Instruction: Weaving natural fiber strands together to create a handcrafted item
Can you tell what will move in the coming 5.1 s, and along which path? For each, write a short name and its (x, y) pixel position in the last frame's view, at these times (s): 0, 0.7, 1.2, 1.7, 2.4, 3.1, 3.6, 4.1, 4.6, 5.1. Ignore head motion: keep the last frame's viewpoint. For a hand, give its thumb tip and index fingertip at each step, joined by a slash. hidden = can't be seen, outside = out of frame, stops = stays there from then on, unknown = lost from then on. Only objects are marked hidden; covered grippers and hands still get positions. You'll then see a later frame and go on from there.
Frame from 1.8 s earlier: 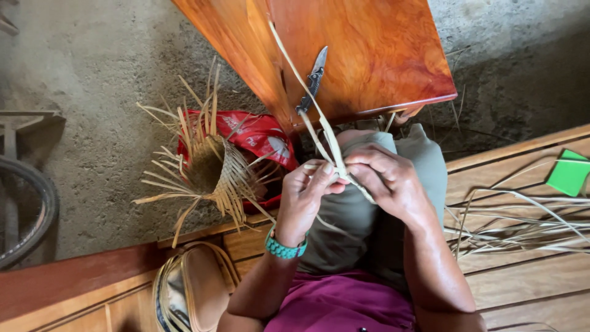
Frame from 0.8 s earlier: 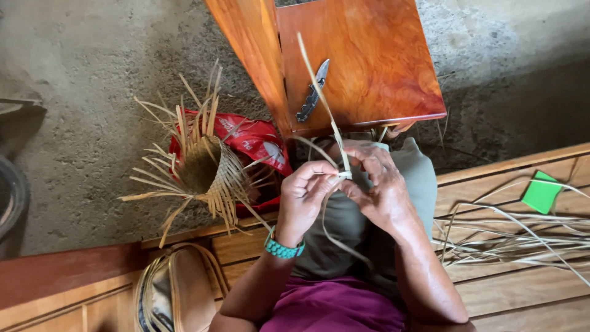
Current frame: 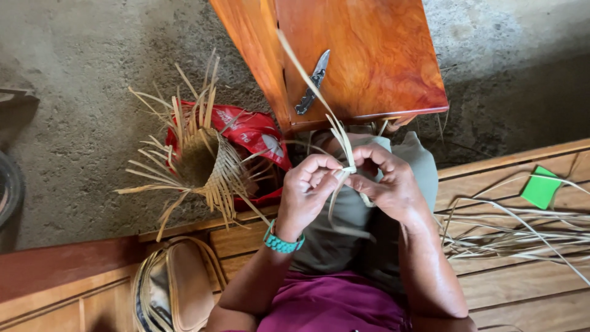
pale braided fiber strip with loose ends: (349, 171) (344, 171) (345, 173) (353, 168) (339, 164) (350, 170) (340, 169) (333, 167) (331, 189) (323, 174)
left hand: (340, 176)/(339, 168) (338, 170)/(340, 160) (345, 171)/(342, 163) (347, 166)/(348, 163) (335, 165)/(340, 159) (340, 170)/(345, 166) (333, 170)/(334, 165) (326, 169)/(327, 168) (323, 185)/(331, 188) (315, 173)/(314, 166)
right hand: (339, 182)/(347, 163) (340, 179)/(348, 167) (340, 177)/(347, 166) (350, 163)/(352, 161) (341, 171)/(338, 169) (353, 165)/(353, 159) (350, 181)/(354, 184) (346, 200)/(329, 191) (334, 199)/(329, 190) (332, 184)/(337, 173)

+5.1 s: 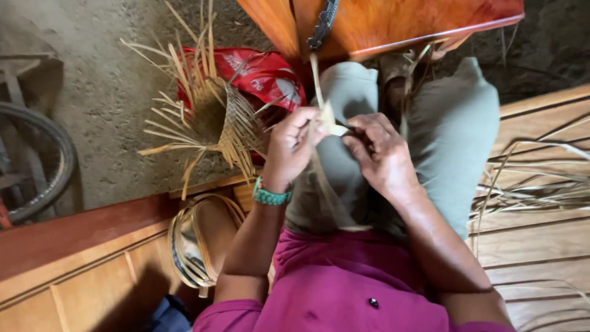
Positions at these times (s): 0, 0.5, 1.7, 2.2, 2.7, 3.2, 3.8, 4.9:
pale braided fiber strip with loose ends: (332, 127) (350, 127) (363, 143) (364, 141) (358, 142) (357, 143) (346, 138) (367, 138)
left hand: (323, 126)/(321, 117) (350, 133)/(351, 127) (360, 146)/(353, 137) (361, 140)/(353, 134) (356, 137)/(351, 127) (355, 146)/(355, 122) (349, 138)/(354, 115) (361, 135)/(358, 119)
right hand: (342, 138)/(348, 125) (355, 138)/(362, 123) (372, 143)/(369, 137) (373, 134)/(366, 135) (368, 140)/(364, 138) (367, 140)/(362, 138) (342, 149)/(350, 133) (377, 129)/(371, 127)

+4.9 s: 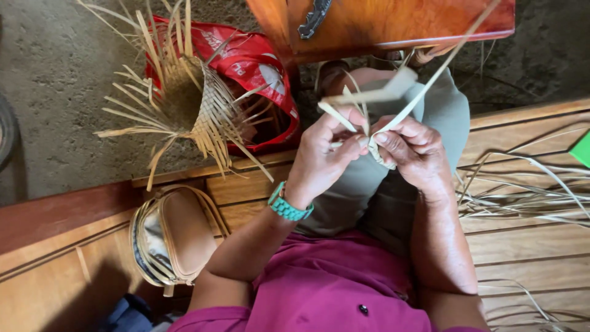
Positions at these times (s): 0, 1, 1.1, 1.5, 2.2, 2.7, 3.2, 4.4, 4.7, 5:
pale braided fiber strip with loose ends: (371, 143) (357, 145) (354, 147) (355, 148) (357, 152) (354, 150) (353, 149) (357, 151) (357, 148) (361, 144)
left hand: (366, 140)/(364, 123) (342, 142)/(351, 136) (347, 145)/(352, 138) (343, 150)/(343, 144) (349, 153)/(348, 149) (350, 152)/(348, 145) (341, 148)/(339, 144) (354, 153)/(354, 148) (348, 147)/(351, 142) (347, 141)/(354, 140)
right hand: (380, 134)/(373, 131) (359, 153)/(373, 133) (354, 156)/(367, 137) (357, 156)/(371, 137) (356, 146)/(354, 143) (361, 156)/(357, 143) (358, 153)/(363, 131) (364, 153)/(373, 137) (373, 147)/(370, 138) (367, 146)/(368, 145)

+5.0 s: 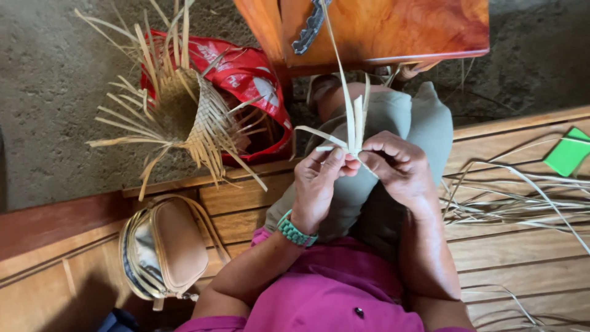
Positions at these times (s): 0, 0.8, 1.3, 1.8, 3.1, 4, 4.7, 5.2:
pale braided fiber strip with loose ends: (354, 154) (402, 155) (419, 152) (412, 151) (394, 152) (396, 149) (394, 141) (393, 149)
left hand: (341, 152)/(347, 150) (400, 154)/(401, 154) (411, 143)/(409, 149) (410, 149)/(407, 152) (389, 151)/(389, 148) (390, 152)/(392, 148) (395, 153)/(394, 141) (390, 147)/(389, 155)
right hand: (360, 156)/(361, 155) (409, 148)/(408, 144) (427, 144)/(420, 153) (433, 129)/(421, 149) (399, 163)/(397, 162) (408, 152)/(410, 151) (401, 153)/(400, 132) (401, 158)/(398, 152)

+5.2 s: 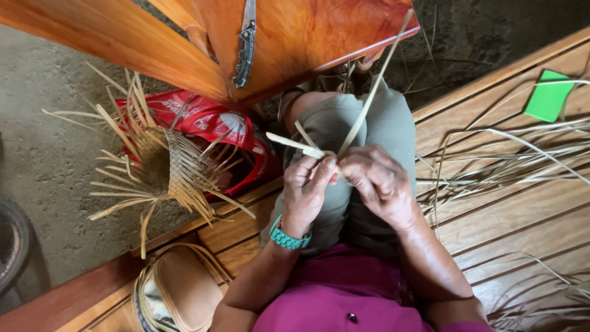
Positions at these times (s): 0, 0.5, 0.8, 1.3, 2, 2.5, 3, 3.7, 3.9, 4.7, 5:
pale braided fiber strip with loose ends: (336, 162) (338, 166) (339, 169) (344, 167) (350, 155) (295, 156) (252, 125) (233, 106) (269, 102) (287, 109) (295, 123)
left hand: (333, 160)/(338, 166) (332, 164)/(335, 174) (332, 163)/(337, 177) (332, 160)/(338, 171) (339, 176)/(343, 162) (294, 163)/(296, 148) (222, 131)/(229, 127) (180, 105)/(195, 102) (246, 105)/(254, 107) (269, 101)/(279, 107) (278, 120)/(282, 126)
right hand: (342, 171)/(338, 165) (344, 162)/(339, 156) (343, 163)/(340, 164) (355, 156)/(348, 160) (357, 157)/(360, 158) (304, 178)/(285, 159) (297, 138)/(297, 121) (311, 141)/(306, 135) (330, 166)/(329, 162) (321, 168)/(316, 157) (315, 155)/(319, 157)

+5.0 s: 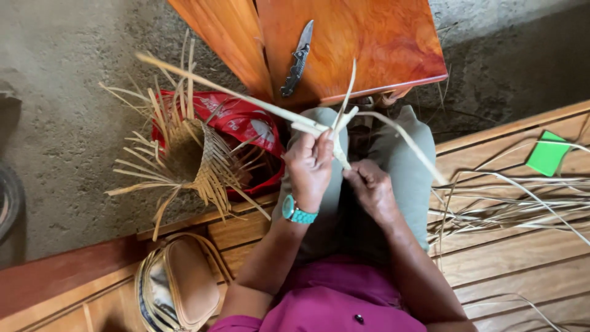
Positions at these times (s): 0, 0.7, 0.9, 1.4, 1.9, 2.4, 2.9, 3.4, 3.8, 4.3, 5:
pale braided fiber strip with loose ends: (335, 138) (380, 151) (383, 151) (387, 157) (384, 159) (379, 162) (374, 162) (373, 161) stops
left hand: (327, 131)/(327, 137) (376, 146)/(376, 152) (378, 147)/(379, 154) (389, 162)/(391, 152) (389, 167)/(388, 158) (385, 163)/(387, 156) (385, 165)/(387, 161) (380, 162)/(381, 161) (379, 163)/(380, 166) (387, 177)/(390, 166) (383, 174)/(385, 171)
right hand: (344, 172)/(347, 174) (389, 160)/(393, 151) (382, 159)/(394, 149) (384, 169)/(390, 160) (384, 166)/(388, 158) (382, 174)/(390, 165) (378, 171)/(387, 162) (378, 176)/(395, 163) (383, 174)/(388, 170) stops

